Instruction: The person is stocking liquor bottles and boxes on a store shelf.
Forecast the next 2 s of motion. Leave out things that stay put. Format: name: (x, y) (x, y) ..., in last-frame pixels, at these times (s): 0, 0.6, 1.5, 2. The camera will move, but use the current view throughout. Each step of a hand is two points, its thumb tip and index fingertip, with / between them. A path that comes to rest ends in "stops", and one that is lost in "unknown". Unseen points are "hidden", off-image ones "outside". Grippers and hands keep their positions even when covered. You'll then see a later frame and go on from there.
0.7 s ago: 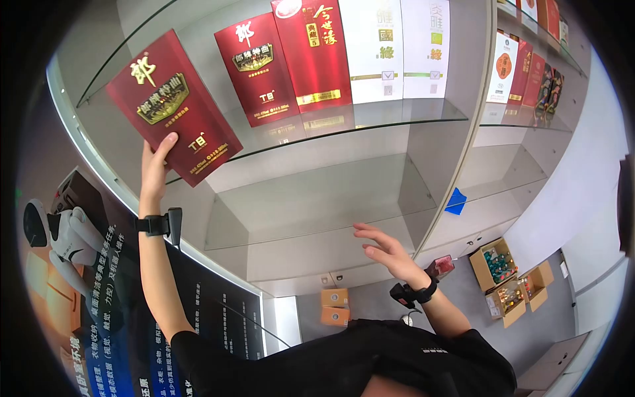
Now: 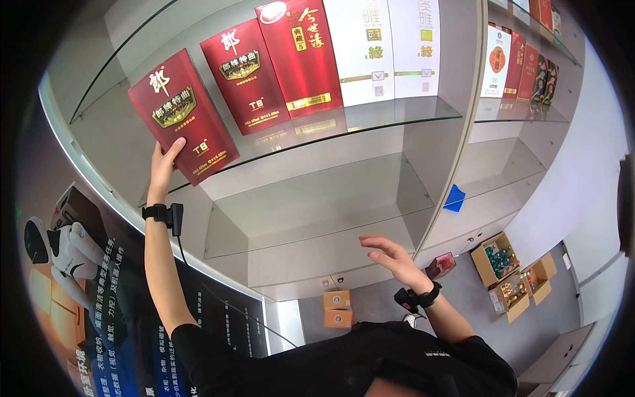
dark red Lang T8 liquor box: (184, 117) (188, 111) (194, 102) (197, 100)
left hand: (181, 137)/(174, 132) (186, 129)/(178, 130) (192, 118)/(177, 116) (195, 115)/(182, 112)
right hand: (373, 254)/(363, 243) (381, 253)/(372, 245) (393, 253)/(385, 247) (395, 250)/(388, 244)

